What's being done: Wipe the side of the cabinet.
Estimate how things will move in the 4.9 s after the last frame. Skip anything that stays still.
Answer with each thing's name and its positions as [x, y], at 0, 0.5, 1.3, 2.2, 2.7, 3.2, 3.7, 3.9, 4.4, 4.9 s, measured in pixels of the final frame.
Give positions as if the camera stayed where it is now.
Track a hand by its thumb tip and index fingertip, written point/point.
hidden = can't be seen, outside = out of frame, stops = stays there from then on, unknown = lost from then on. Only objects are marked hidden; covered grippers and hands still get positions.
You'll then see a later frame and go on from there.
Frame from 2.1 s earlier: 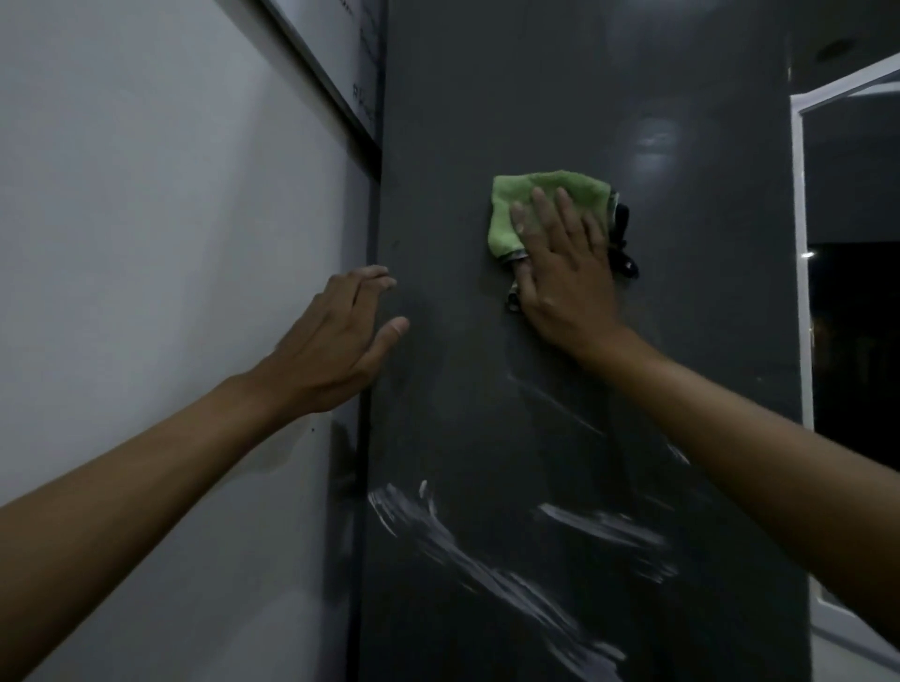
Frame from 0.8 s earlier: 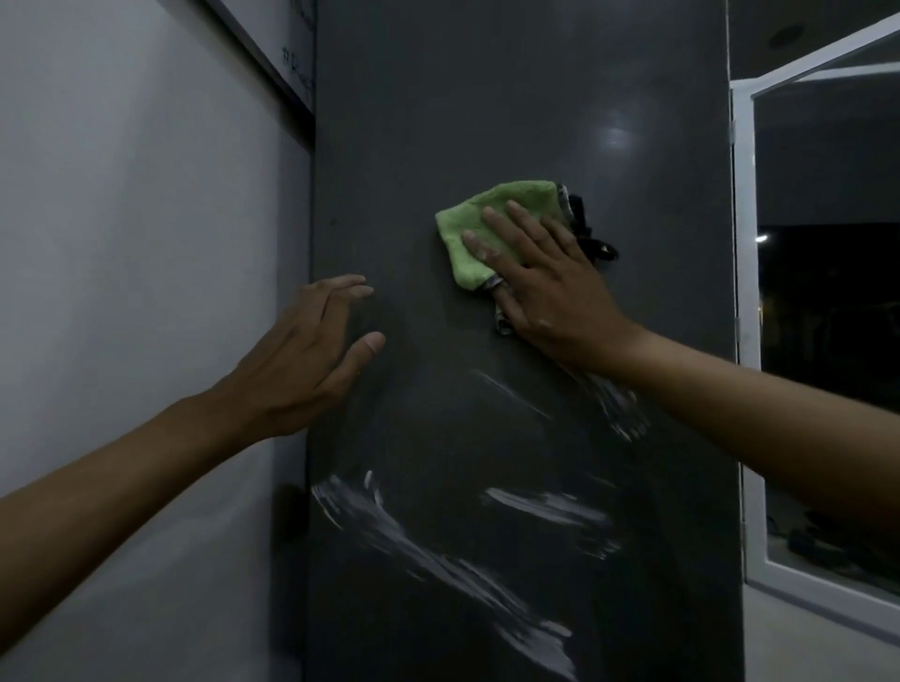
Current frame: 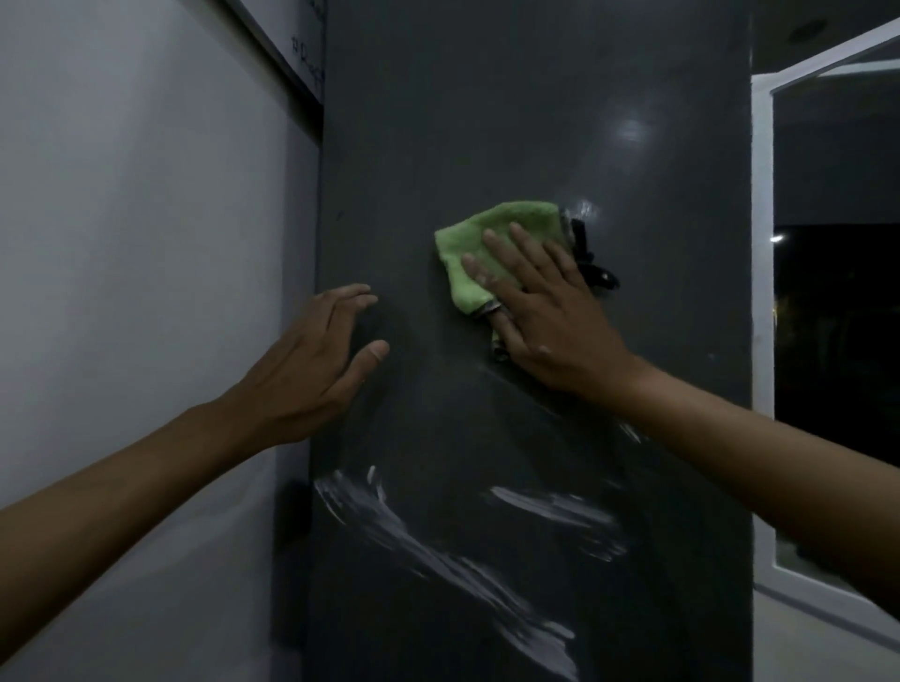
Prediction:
green cleaning cloth: [508, 256] [525, 292] [583, 324] [632, 227] [618, 336] [659, 208] [623, 371] [658, 264] [668, 276] [679, 280]
left hand: [379, 344]/[372, 303] [389, 357]/[381, 314] [408, 377]/[402, 331] [487, 370]/[470, 316] [519, 379]/[497, 328] [549, 367]/[526, 313] [570, 380]/[546, 327] [577, 364]/[557, 307] [580, 376]/[552, 329] [583, 387]/[552, 347]
right hand: [494, 305]/[474, 249] [536, 337]/[503, 288] [576, 376]/[551, 320] [615, 277]/[597, 220] [613, 392]/[585, 335] [634, 264]/[621, 201] [640, 415]/[594, 372] [658, 313]/[625, 262] [655, 327]/[636, 269] [657, 332]/[642, 268]

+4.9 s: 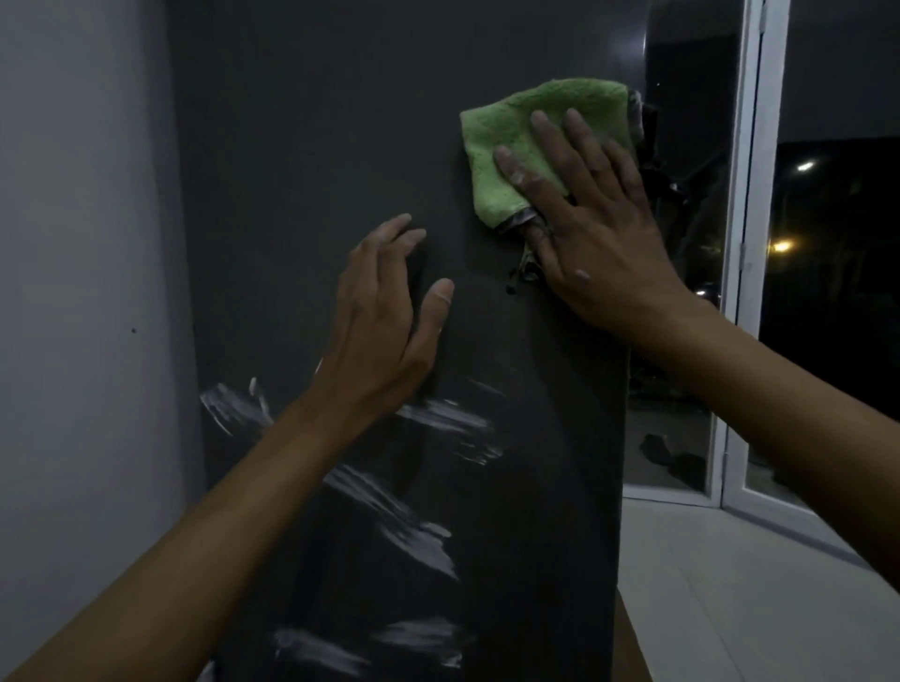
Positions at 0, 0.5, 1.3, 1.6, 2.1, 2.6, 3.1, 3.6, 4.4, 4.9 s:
green cleaning cloth: [551, 152] [567, 285] [541, 370] [536, 378] [507, 382] [520, 306] [485, 431] [388, 397] [338, 362] [319, 309]
left hand: [439, 280]/[417, 241] [436, 402]/[415, 352] [383, 484]/[363, 417] [414, 504]/[392, 442] [405, 503]/[392, 438] [406, 513]/[394, 444] [385, 513]/[362, 443] [343, 509]/[318, 442] [319, 505]/[289, 440] [296, 503]/[265, 442]
right hand: [529, 218]/[512, 141] [530, 335]/[536, 262] [509, 416]/[511, 351] [507, 425]/[509, 354] [477, 432]/[470, 365] [510, 354]/[482, 294] [498, 477]/[448, 440] [397, 449]/[354, 407] [347, 415]/[308, 376] [319, 363]/[287, 313]

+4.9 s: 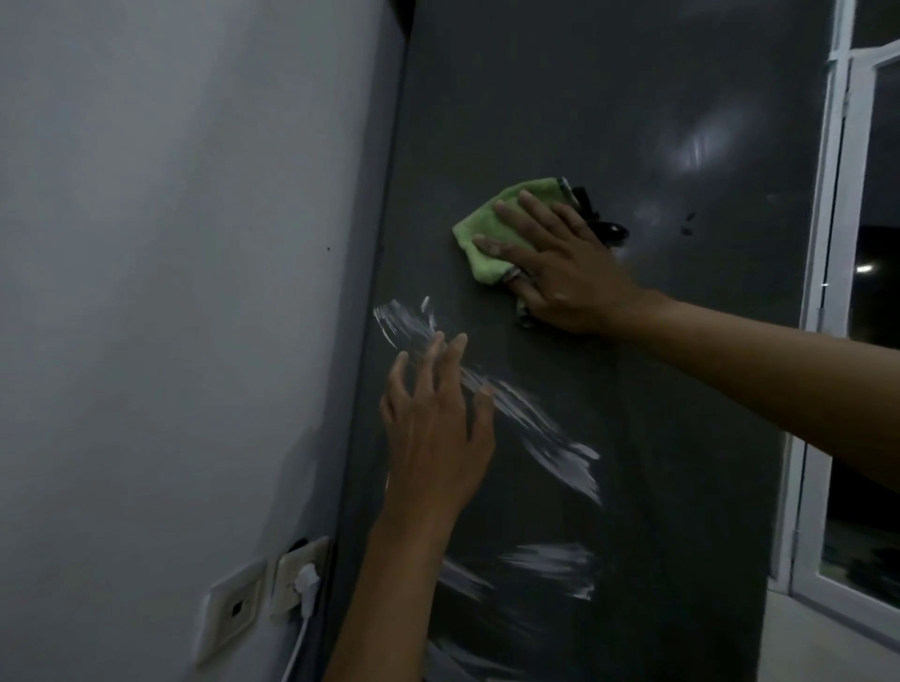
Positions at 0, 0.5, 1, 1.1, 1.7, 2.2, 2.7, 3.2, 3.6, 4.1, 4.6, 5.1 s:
green cleaning cloth: [516, 229] [483, 271] [414, 254] [423, 288] [422, 218] [431, 404] [414, 349] [426, 407] [453, 370] [460, 412] [462, 430] [536, 430]
left hand: [484, 383]/[458, 330] [445, 375]/[417, 329] [436, 374]/[407, 327] [436, 373]/[404, 328] [412, 384]/[380, 342] [384, 402]/[355, 351] [354, 417]/[330, 368] [384, 412]/[361, 357] [375, 407]/[354, 366] [442, 450]/[436, 417] [495, 448]/[449, 404] [590, 468]/[550, 412]
right hand: [508, 275]/[482, 234] [494, 312]/[460, 280] [418, 299]/[392, 269] [437, 328]/[402, 305] [416, 261]/[393, 227] [444, 440]/[407, 424] [418, 391]/[390, 352] [438, 436]/[402, 412] [450, 417]/[434, 359] [481, 452]/[487, 384] [565, 384]/[541, 367] [670, 355]/[637, 357]

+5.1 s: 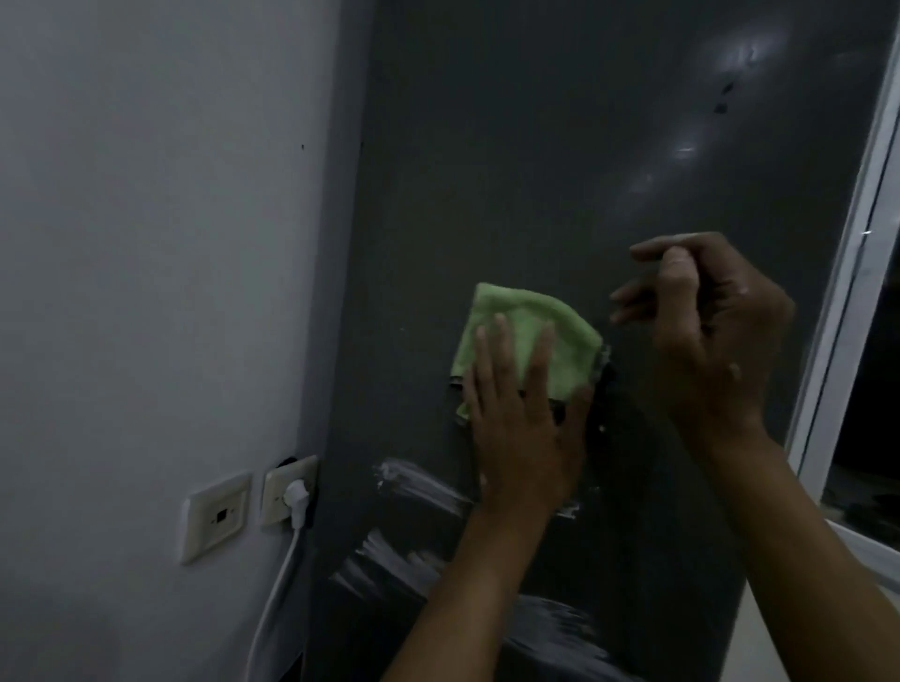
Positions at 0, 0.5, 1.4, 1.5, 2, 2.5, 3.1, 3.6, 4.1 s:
green cleaning cloth: [529, 346] [465, 342] [596, 370] [565, 345] [653, 433] [670, 324] [663, 348] [640, 472] [634, 345]
left hand: [585, 386]/[545, 326] [498, 378]/[479, 321] [622, 432]/[627, 368] [600, 397]/[593, 333] [704, 502]/[698, 428] [747, 387]/[715, 309] [719, 411]/[705, 338] [681, 536]/[682, 471] [692, 397]/[663, 329]
right hand: [686, 245]/[647, 250] [683, 256]/[645, 262] [750, 262]/[728, 239] [775, 265]/[749, 242] [826, 278]/[790, 246] [807, 282]/[774, 250] [811, 295]/[817, 229] [807, 319]/[826, 252] [830, 325]/[870, 251]

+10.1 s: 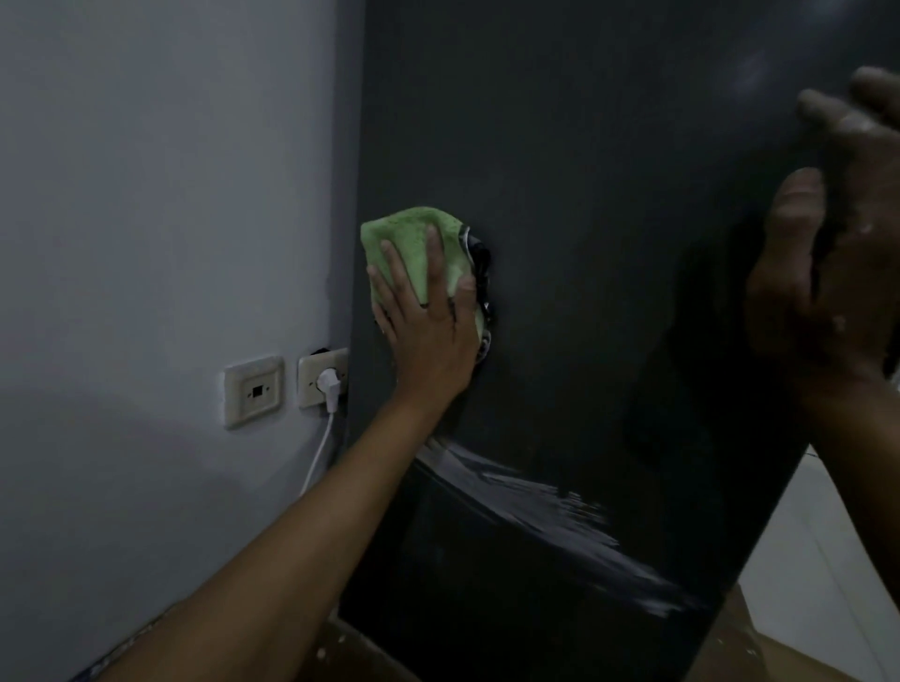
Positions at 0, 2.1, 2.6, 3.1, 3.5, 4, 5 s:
green cleaning cloth: hidden hidden hidden hidden [479, 349] [478, 355] [527, 338]

